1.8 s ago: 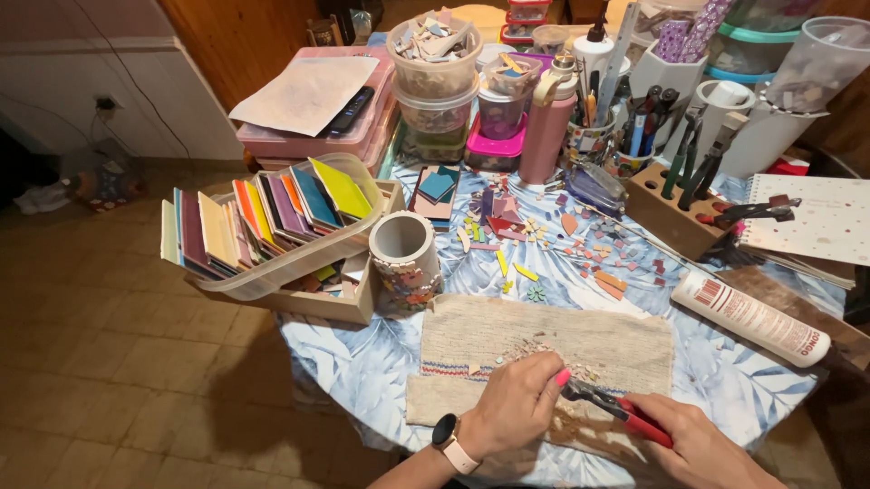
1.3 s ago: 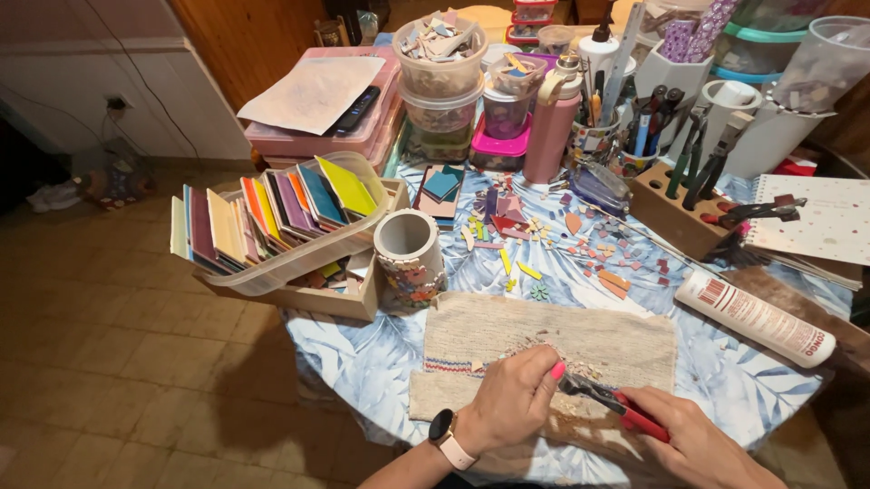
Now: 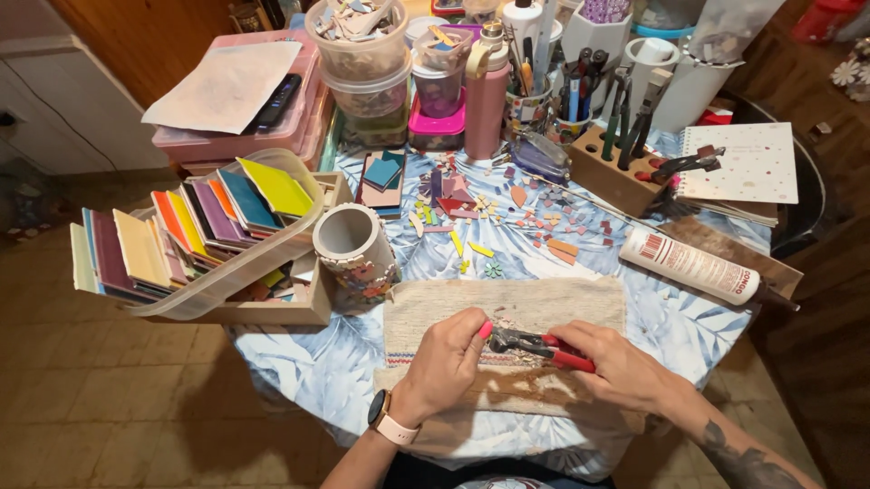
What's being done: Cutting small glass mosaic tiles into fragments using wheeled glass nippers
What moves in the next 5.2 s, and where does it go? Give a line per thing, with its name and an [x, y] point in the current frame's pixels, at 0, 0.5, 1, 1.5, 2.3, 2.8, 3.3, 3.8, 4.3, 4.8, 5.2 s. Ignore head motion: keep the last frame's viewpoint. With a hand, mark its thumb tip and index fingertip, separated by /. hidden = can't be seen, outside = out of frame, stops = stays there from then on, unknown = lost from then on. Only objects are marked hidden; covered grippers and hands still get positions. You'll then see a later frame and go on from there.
red-handled tile nippers: [537, 346] [540, 349] [538, 350] [544, 354] [547, 354] [554, 336] [543, 323] [545, 329] [541, 336] [545, 350] [544, 351]
left hand: [487, 325]/[478, 344] [491, 328]/[482, 348] [491, 329]/[481, 347] [497, 335]/[485, 356] [495, 335]/[489, 351] [483, 320]/[472, 348] [501, 340]/[492, 364] [490, 330]/[493, 365] [479, 333]/[470, 356] [485, 341]/[477, 358] [489, 344]/[479, 362]
right hand: [555, 364]/[547, 346] [556, 360]/[561, 358] [556, 364]/[545, 346] [557, 371]/[576, 371] [562, 376]/[551, 346] [552, 373]/[552, 347] [507, 357]/[510, 335] [499, 355]/[505, 343] [559, 353]/[545, 334] [574, 362]/[555, 344] [574, 366]/[556, 348]

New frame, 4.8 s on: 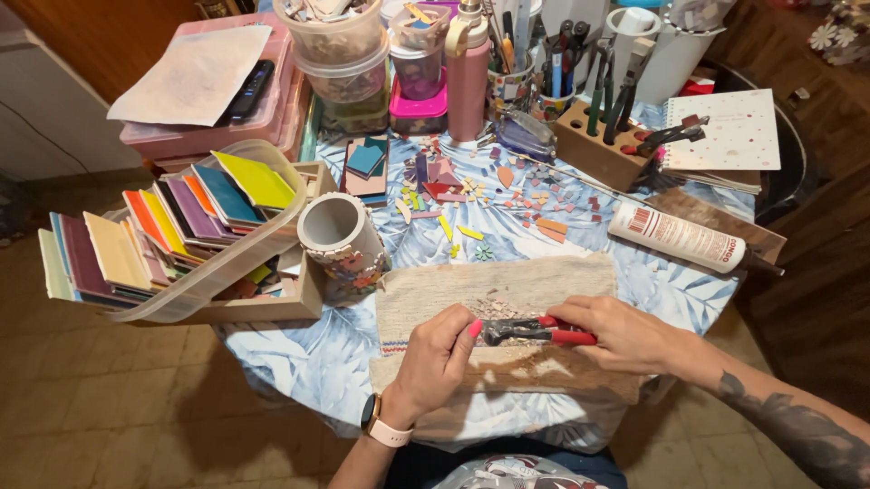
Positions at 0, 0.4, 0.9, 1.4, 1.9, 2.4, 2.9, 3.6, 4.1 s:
red-handled tile nippers: [536, 330] [535, 331] [536, 331] [541, 332] [568, 321] [568, 339] [562, 339] [562, 334] [590, 310]
left hand: [475, 325]/[468, 342] [479, 328]/[470, 346] [473, 326]/[475, 349] [483, 327]/[482, 354] [485, 322]/[477, 350] [517, 327]/[501, 351] [510, 330]/[497, 353] [511, 328]/[496, 353] [491, 304]/[484, 330]
right hand: [564, 340]/[546, 323] [565, 344]/[546, 327] [564, 339]/[550, 324] [573, 337]/[567, 332] [592, 341]/[583, 316] [591, 357]/[573, 334] [595, 353]/[573, 339] [589, 353]/[571, 326] [594, 338]/[613, 297]

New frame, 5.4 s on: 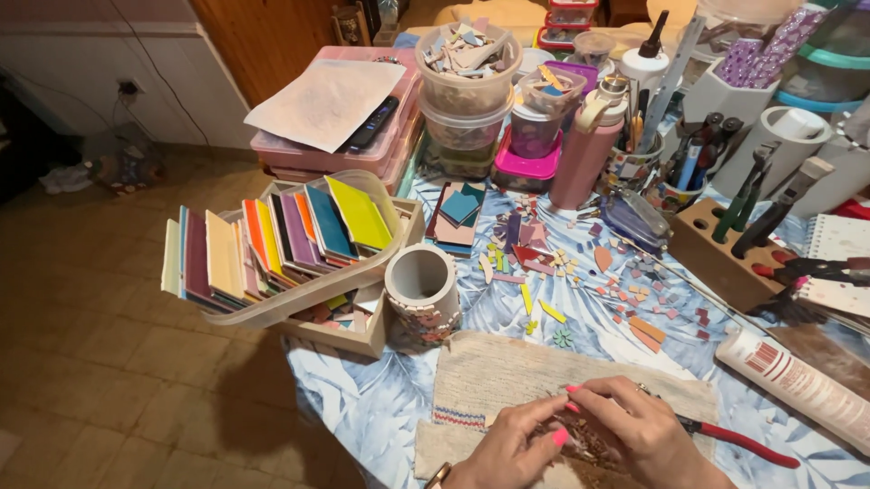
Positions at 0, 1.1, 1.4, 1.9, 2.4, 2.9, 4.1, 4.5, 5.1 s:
red-handled tile nippers: [704, 429] [704, 429] [704, 429] [704, 429] [704, 429] [704, 429] [776, 463] [740, 481] [709, 459]
left hand: [564, 432]/[577, 396] [506, 343]/[513, 325] [507, 347]/[511, 331] [504, 350]/[510, 334] [505, 353]/[510, 335] [503, 347]/[511, 329] [501, 432]/[490, 429] [497, 426]/[498, 427] [432, 394]/[455, 389]
right hand: [578, 421]/[573, 389] [539, 340]/[540, 333] [549, 342]/[547, 331] [539, 340]/[540, 332] [538, 340]/[540, 330] [585, 353]/[590, 325] [766, 481]/[782, 486] outside [746, 486]/[748, 485]

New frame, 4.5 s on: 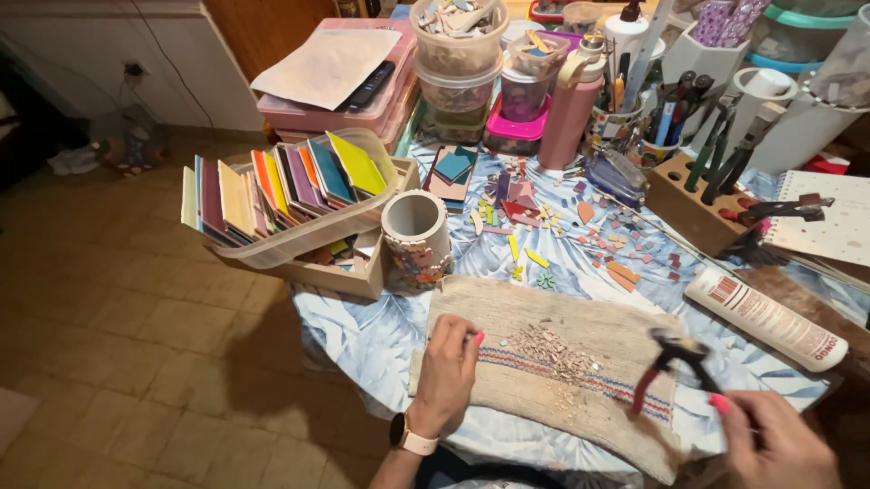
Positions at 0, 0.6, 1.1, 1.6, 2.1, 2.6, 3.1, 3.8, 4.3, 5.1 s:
red-handled tile nippers: [680, 367] [657, 355] [647, 355] [637, 365] [604, 360] [570, 374] [571, 372] [571, 373] [576, 376] [576, 380]
small lime-green tile piece: hidden [440, 315] [445, 320] [478, 329] [510, 353] [509, 353] [513, 352] [512, 356] [517, 356] [520, 361]
left hand: [475, 334]/[477, 337] [420, 309]/[441, 309] [416, 309]/[447, 314] [480, 338]/[477, 327] [501, 355]/[505, 353] [497, 362]/[499, 352] [499, 360]/[501, 349] [500, 359]/[502, 352] [500, 355]/[501, 354] [514, 356]/[513, 384]
right hand: [721, 397]/[721, 395] [690, 380]/[692, 381] [677, 383]/[684, 381] [635, 402]/[636, 395] [606, 396]/[602, 356] [601, 410]/[586, 388] [594, 405]/[585, 390] [597, 401]/[582, 384] [600, 404]/[588, 394] [600, 413]/[576, 379]

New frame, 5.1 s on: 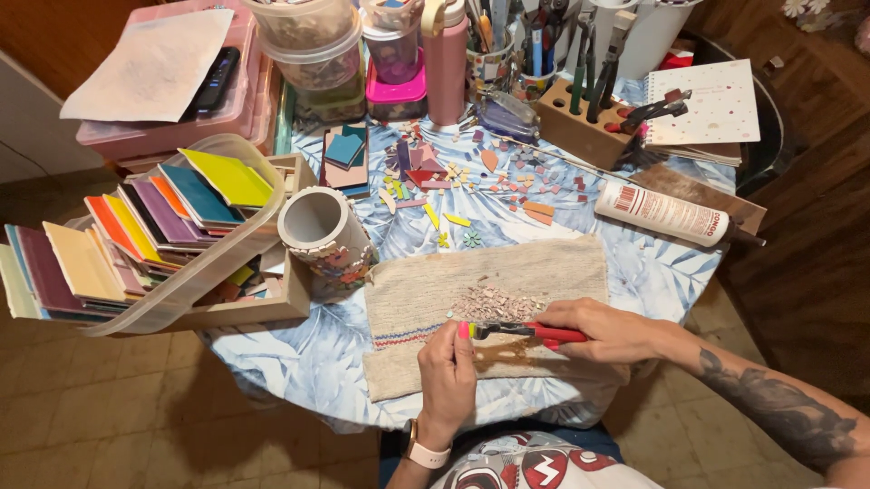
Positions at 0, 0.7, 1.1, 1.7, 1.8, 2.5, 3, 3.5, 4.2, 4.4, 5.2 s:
red-handled tile nippers: [526, 330] [527, 330] [526, 324] [512, 324] [513, 324] [524, 296] [494, 300] [508, 304] [553, 324] stops
small lime-green tile piece: [470, 330] [473, 331] [466, 324] [458, 329] [458, 329] [465, 329] hidden hidden hidden [498, 301] hidden
left hand: [463, 328]/[470, 354] [463, 330]/[468, 351] [437, 323]/[460, 318] [440, 315]/[460, 292] [441, 315]/[461, 292] [400, 310]/[470, 279] [448, 308]/[474, 284] [498, 312]/[496, 338] [489, 294]/[478, 324] [491, 292]/[485, 318] [496, 302]/[488, 322]
right hand: [556, 349]/[526, 325] [554, 349]/[534, 332] [546, 347]/[562, 338] [553, 346]/[541, 326] [552, 346]/[539, 326] [498, 342]/[502, 321] [487, 337]/[497, 301] [505, 339]/[512, 294] [571, 345]/[557, 317] stops

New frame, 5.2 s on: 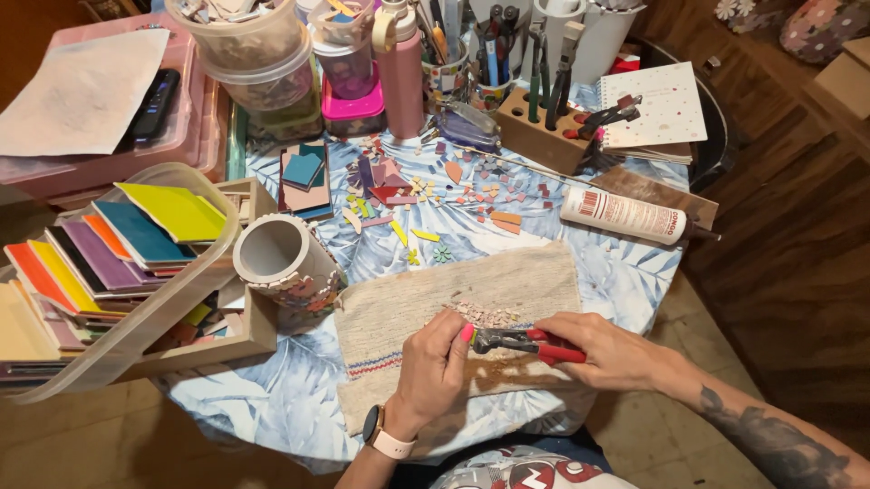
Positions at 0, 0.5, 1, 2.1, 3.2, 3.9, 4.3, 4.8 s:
left hand: [468, 328]/[462, 348] [471, 326]/[467, 351] [476, 330]/[466, 350] [468, 336]/[473, 358] [469, 338]/[471, 357] [475, 345]/[469, 368] [473, 347]/[468, 364] [476, 340]/[474, 363]
right hand: [552, 361]/[532, 332] [546, 352]/[551, 353] [559, 360]/[536, 328] [544, 361]/[540, 358] [553, 365]/[534, 340] [571, 367]/[537, 334] stops

